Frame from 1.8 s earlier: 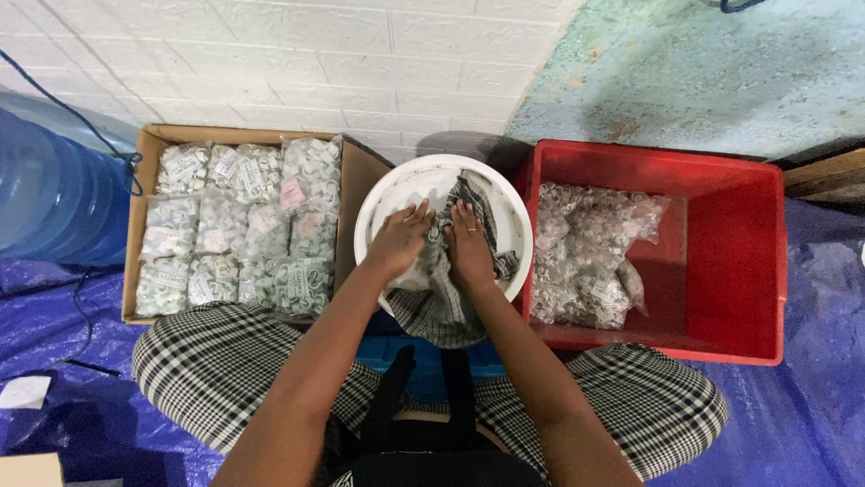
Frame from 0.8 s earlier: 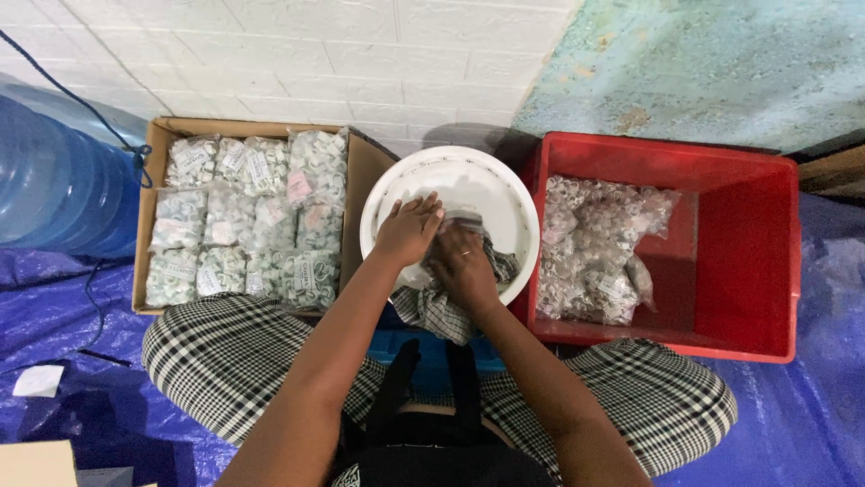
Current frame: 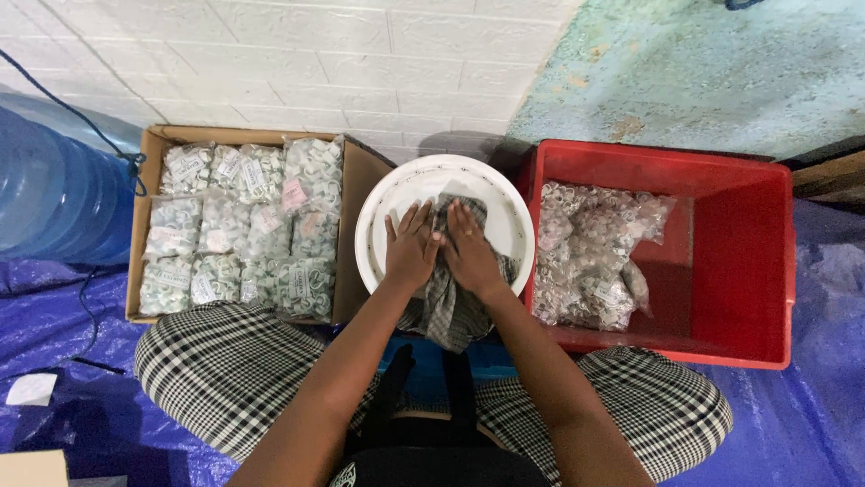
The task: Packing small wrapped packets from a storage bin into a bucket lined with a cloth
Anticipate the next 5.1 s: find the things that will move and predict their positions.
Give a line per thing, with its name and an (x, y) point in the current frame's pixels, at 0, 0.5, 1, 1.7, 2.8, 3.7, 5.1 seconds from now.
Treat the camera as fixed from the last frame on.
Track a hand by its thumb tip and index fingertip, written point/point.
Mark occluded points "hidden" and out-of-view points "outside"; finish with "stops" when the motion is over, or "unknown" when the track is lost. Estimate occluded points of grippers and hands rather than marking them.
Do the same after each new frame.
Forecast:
left hand: (441, 231)/(435, 215) (454, 243)/(433, 212) (458, 248)/(433, 215) (426, 258)/(439, 215) (407, 249)/(409, 207) (428, 231)/(438, 206) (453, 242)/(438, 211)
right hand: (443, 240)/(450, 204) (453, 233)/(451, 204) (452, 253)/(443, 221) (469, 253)/(462, 221) (424, 222)/(423, 209) (443, 257)/(429, 239) (460, 249)/(451, 219)

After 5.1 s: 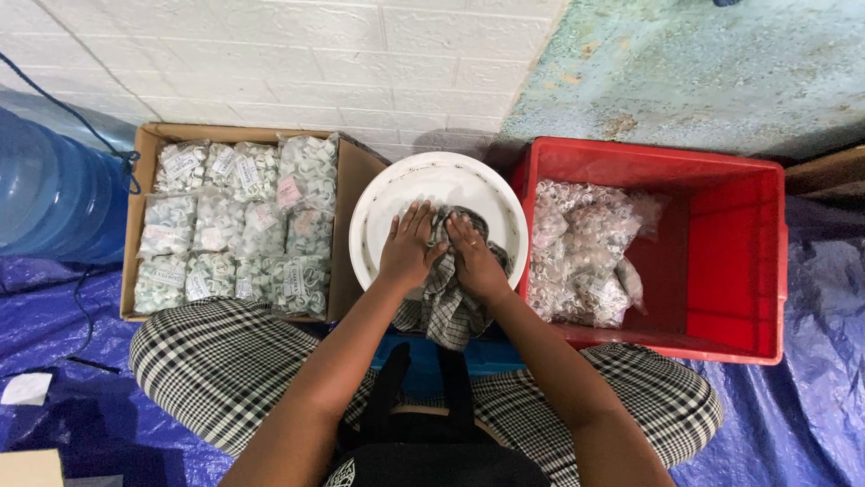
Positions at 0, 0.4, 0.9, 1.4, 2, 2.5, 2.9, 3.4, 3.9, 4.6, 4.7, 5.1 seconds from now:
gray checkered cloth: (450, 279) (454, 275) (452, 271) (456, 266) (461, 266) (460, 265) (461, 264) (463, 265) (465, 257) (452, 270) stops
left hand: (447, 240)/(433, 209) (455, 252)/(416, 208) (456, 260)/(411, 210) (461, 268)/(413, 207) (459, 262)/(415, 207) (462, 271)/(417, 205) (460, 269)/(416, 206) (453, 282)/(425, 207) (418, 269)/(430, 202) (444, 223)/(427, 230) (445, 222)/(428, 233) (440, 232)/(432, 204)
right hand: (455, 247)/(446, 217) (431, 237)/(423, 225) (426, 221)/(420, 212) (432, 235)/(428, 211) (445, 218)/(444, 208) (435, 245)/(426, 217) (432, 231)/(424, 213) (439, 243)/(440, 213) (445, 232)/(442, 205) (417, 286)/(412, 269) (420, 280)/(412, 278) (436, 247)/(448, 210)

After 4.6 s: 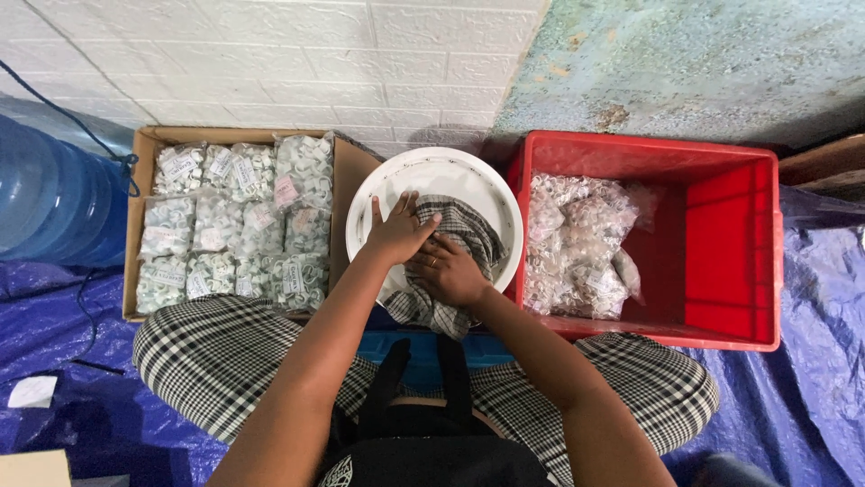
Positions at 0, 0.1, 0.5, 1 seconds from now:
left hand: (439, 217)/(423, 225) (440, 216)/(424, 228) (435, 225)/(427, 198) (441, 246)/(428, 196)
right hand: (412, 279)/(407, 263) (415, 274)/(408, 271) (431, 240)/(443, 204) (455, 226)/(450, 212)

